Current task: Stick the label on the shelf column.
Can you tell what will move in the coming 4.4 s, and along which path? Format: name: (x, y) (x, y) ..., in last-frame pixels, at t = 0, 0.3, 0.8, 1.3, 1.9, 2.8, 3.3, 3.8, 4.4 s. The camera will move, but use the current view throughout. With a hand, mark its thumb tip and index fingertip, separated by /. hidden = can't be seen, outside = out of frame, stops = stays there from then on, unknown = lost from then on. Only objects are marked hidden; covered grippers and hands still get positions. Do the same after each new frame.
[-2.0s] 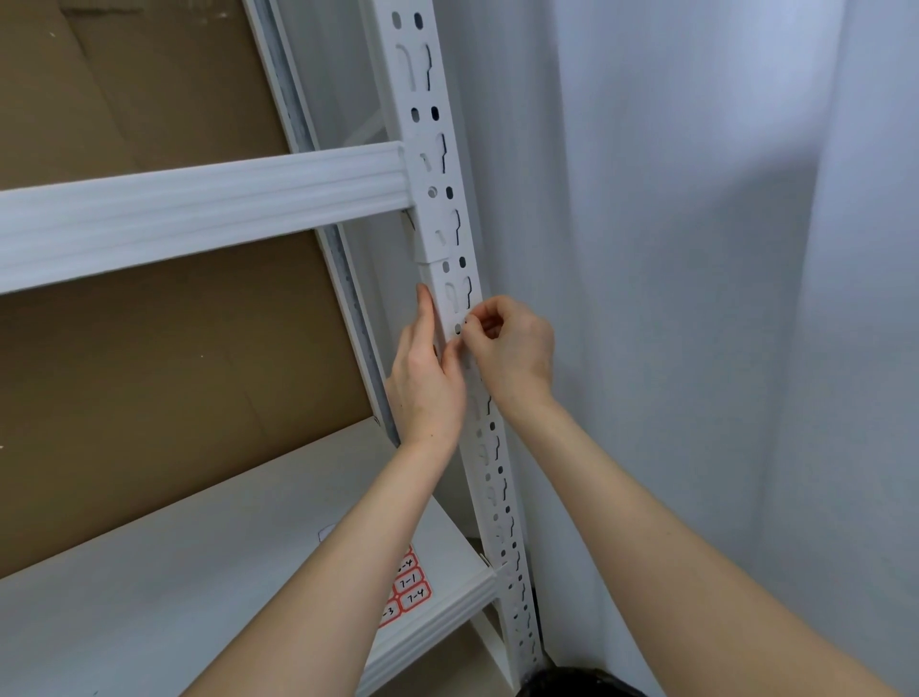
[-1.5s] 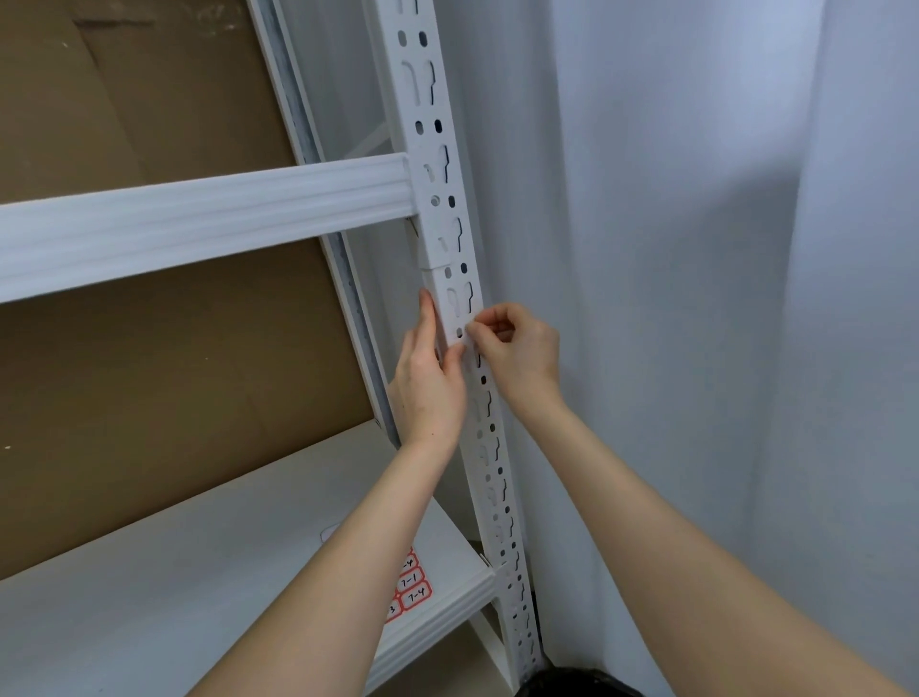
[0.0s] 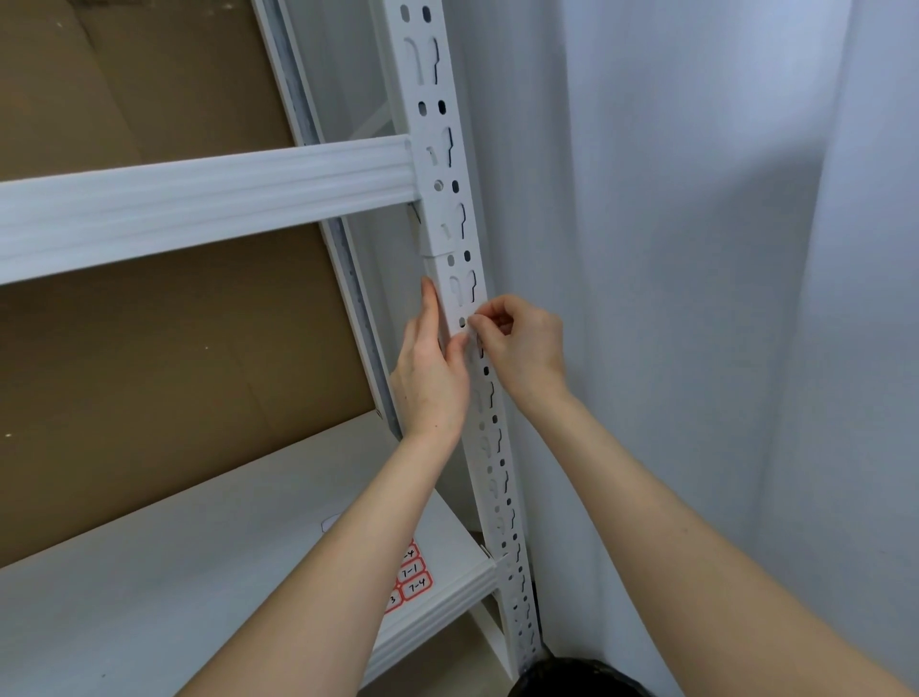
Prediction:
right hand: (478, 315)/(475, 322) (480, 316)/(475, 321) (479, 318)/(478, 323) (492, 330)/(495, 322) (486, 310)/(484, 315) (485, 311)/(487, 309) (488, 320)/(484, 324) (497, 313)/(489, 321) (485, 304)/(484, 313)

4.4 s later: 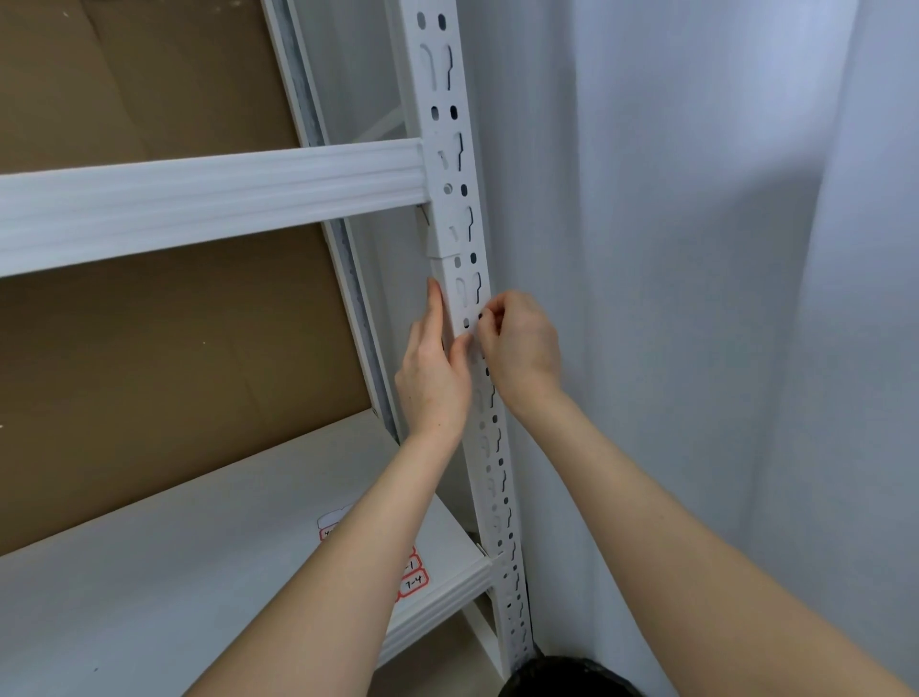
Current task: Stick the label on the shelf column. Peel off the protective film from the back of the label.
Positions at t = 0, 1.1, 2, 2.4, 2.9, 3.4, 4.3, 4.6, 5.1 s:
small translucent film scrap: hidden hidden (585, 547) (591, 635) (585, 673) (576, 673) hidden hidden hidden
left hand: (461, 328)/(425, 274) (462, 330)/(425, 275) (581, 549)/(588, 529) (580, 622)/(587, 625) (574, 667)/(564, 682) (557, 667)/(562, 671) (556, 636)/(557, 646) (539, 596)/(550, 611) (495, 443)/(510, 463)
right hand: (489, 306)/(488, 314) (506, 332)/(497, 335) (587, 549)/(581, 554) (591, 635)/(588, 639) (584, 665)/(592, 665) (584, 676)/(583, 674) (579, 657)/(580, 657) (571, 604)/(572, 638) (546, 451)/(536, 470)

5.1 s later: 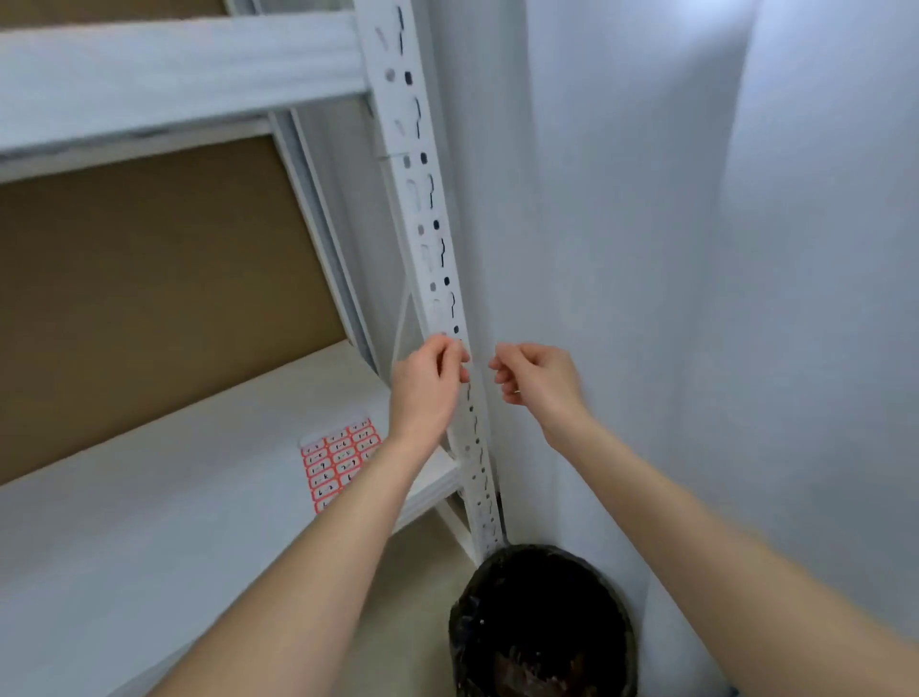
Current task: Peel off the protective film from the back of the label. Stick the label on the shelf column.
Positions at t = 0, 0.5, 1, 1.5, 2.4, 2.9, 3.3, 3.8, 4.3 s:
left hand: (453, 343)/(468, 361) (414, 215)/(381, 175) stops
right hand: (501, 349)/(491, 366) (441, 226)/(443, 219) (442, 220)/(442, 222) (439, 212)/(442, 220) (437, 213)/(442, 222) (441, 226)/(448, 234) (456, 248)/(458, 248) (443, 230)/(445, 229) (444, 232)/(449, 230)

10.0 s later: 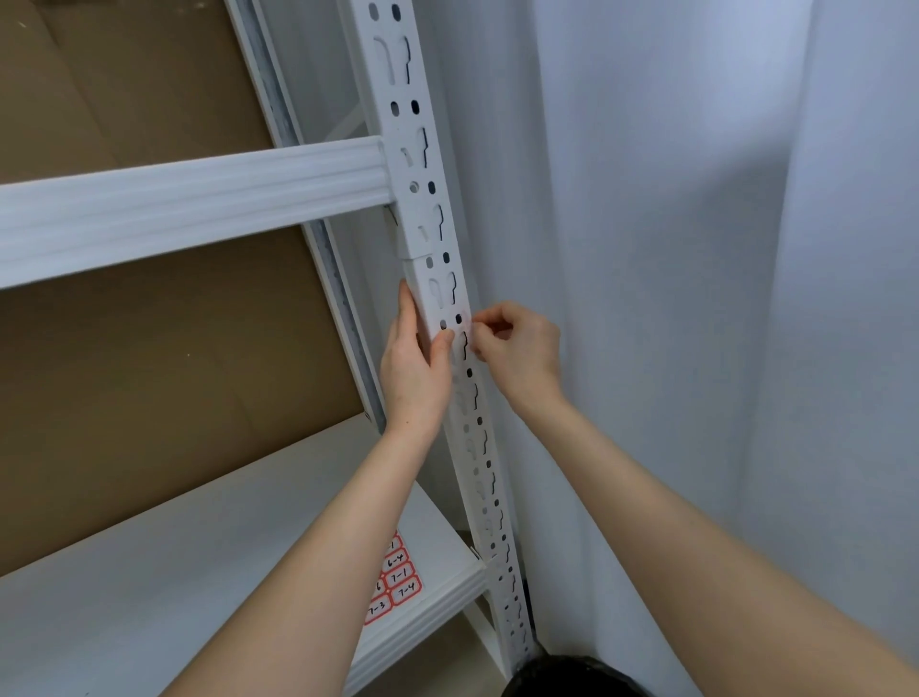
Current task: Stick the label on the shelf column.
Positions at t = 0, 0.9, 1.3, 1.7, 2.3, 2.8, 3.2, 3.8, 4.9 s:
left hand: (444, 328)/(404, 274) (437, 319)/(434, 300) (442, 337)/(437, 296) (435, 321)/(429, 288) stops
right hand: (479, 327)/(470, 326) (466, 308)/(454, 307) (455, 318)/(448, 317) (444, 315)/(447, 318) (447, 320)/(450, 317) (448, 323)/(451, 320) (450, 319)/(451, 317) (446, 315)/(450, 315) (436, 326)/(443, 326)

